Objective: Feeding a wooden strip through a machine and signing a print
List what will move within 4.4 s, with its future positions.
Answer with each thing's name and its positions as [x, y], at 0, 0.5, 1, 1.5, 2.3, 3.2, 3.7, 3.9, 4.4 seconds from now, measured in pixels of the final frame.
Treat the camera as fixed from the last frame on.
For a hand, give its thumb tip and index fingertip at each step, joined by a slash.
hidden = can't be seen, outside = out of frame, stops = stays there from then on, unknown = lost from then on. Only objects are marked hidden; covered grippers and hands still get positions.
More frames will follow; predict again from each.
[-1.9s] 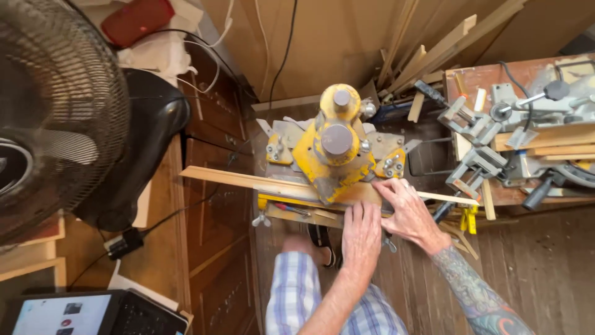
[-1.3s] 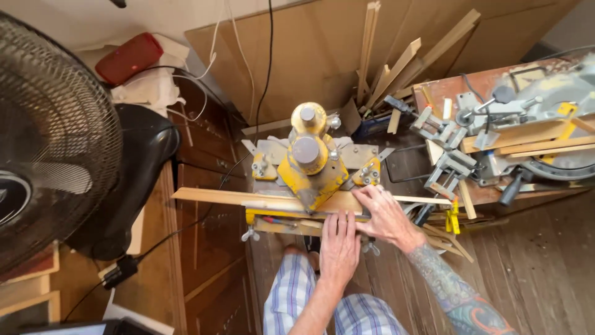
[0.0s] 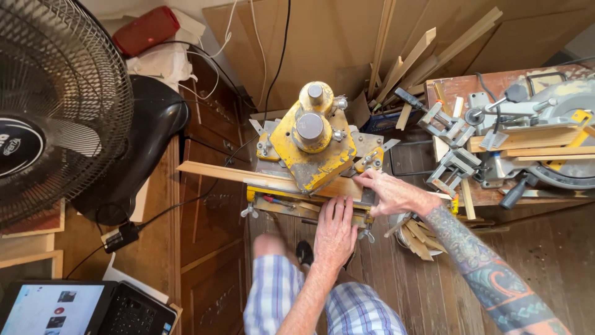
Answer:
short pale wooden strip: [400, 189] [404, 189] [447, 226] [467, 227] [487, 237] [443, 214] [435, 214] [432, 213] [416, 214]
left hand: [358, 227]/[351, 198] [367, 222]/[352, 197] [405, 230]/[402, 212] [428, 243]/[433, 229] [415, 252]/[426, 243] [390, 220]/[391, 207] [382, 212]/[384, 202] [379, 210]/[380, 201] [369, 203]/[367, 197]
right hand: [370, 211]/[355, 182] [365, 186]/[364, 187] [419, 233]/[416, 222] [442, 249]/[442, 237] [441, 270]/[436, 263] [416, 227]/[404, 215] [404, 225]/[394, 209] [400, 221]/[389, 206] [381, 213]/[375, 201]

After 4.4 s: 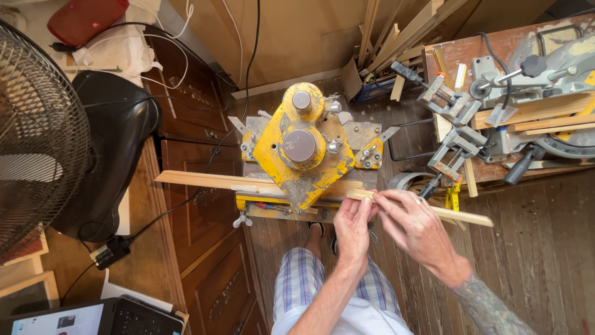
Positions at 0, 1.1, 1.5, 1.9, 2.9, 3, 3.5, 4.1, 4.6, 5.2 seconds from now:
short pale wooden strip: [420, 207] [412, 179] [404, 177] stops
left hand: [368, 198]/[365, 188] [373, 203]/[356, 175] [376, 204]/[356, 175] [379, 205]/[355, 174] [380, 207]/[354, 175] [380, 207]/[353, 175] [381, 207]/[354, 175] [379, 208]/[354, 175] [367, 218]/[353, 175] [365, 209]/[358, 189]
right hand: [383, 211]/[375, 198] [368, 181]/[357, 177] [370, 184]/[355, 178] [368, 182]/[353, 177] [367, 180]/[352, 177] [366, 180]/[351, 176] [368, 180]/[351, 176] [367, 183]/[352, 176] [361, 213]/[351, 175] [357, 200]/[353, 175]

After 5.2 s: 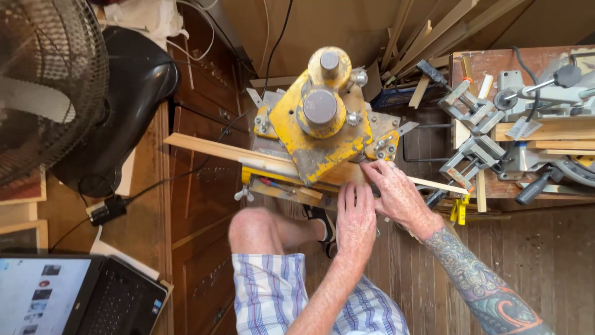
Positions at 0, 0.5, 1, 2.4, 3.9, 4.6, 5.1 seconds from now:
left hand: [369, 207]/[365, 185] [368, 213]/[364, 182] [367, 203]/[366, 178] [371, 203]/[362, 174] [374, 203]/[364, 175] [374, 202]/[364, 172] [370, 203]/[363, 168]
right hand: [362, 197]/[362, 171] [365, 192]/[361, 165] [359, 199]/[363, 172] [358, 198]/[360, 172] [357, 198]/[360, 167] [359, 199]/[361, 169] [385, 187]/[363, 166]

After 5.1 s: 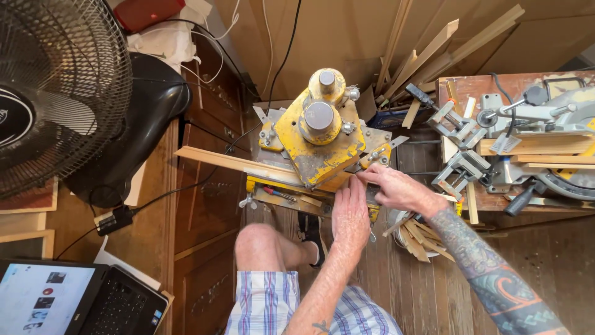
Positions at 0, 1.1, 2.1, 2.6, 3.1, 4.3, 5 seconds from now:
short pale wooden strip: [405, 187] [464, 294] [380, 292] [383, 321] [324, 272] [251, 167] [250, 162]
left hand: [366, 211]/[358, 178] [366, 276]/[371, 243] [273, 297]/[276, 281] unknown
right hand: [379, 194]/[358, 176] [413, 296]/[404, 280] [290, 323]/[292, 300] outside/[265, 332] [218, 316]/[227, 297] [238, 169]/[236, 153] [238, 170]/[251, 154]

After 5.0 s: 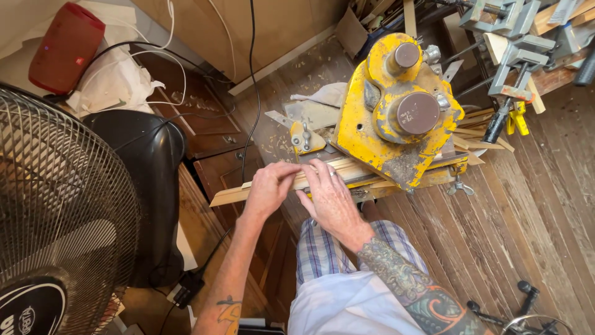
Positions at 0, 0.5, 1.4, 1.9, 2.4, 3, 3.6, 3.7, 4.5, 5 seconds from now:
left hand: [295, 175]/[305, 171] [302, 176]/[309, 168] [309, 166]/[325, 163] [316, 162]/[338, 160] stops
right hand: [298, 192]/[302, 167] [302, 201]/[311, 168] [307, 203]/[322, 166] stops

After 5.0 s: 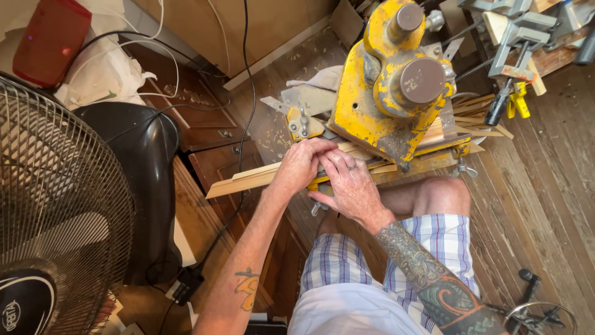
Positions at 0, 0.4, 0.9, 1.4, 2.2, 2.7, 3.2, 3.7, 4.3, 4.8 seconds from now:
short pale wooden strip: [295, 161] [296, 163] [297, 164] [294, 164] [294, 164] [289, 164] [346, 274] outside outside outside
left hand: [316, 154]/[339, 147] [320, 160]/[338, 146] [323, 156]/[336, 150] [324, 161]/[337, 153] [328, 161]/[338, 152] [314, 163]/[327, 146] [413, 289]/[415, 279] outside outside outside
right hand: [310, 194]/[320, 155] [310, 194]/[322, 157] [467, 153]/[502, 136] [455, 137]/[459, 132] [452, 141]/[456, 132] [454, 140]/[459, 132] [451, 309]/[448, 234] outside outside outside

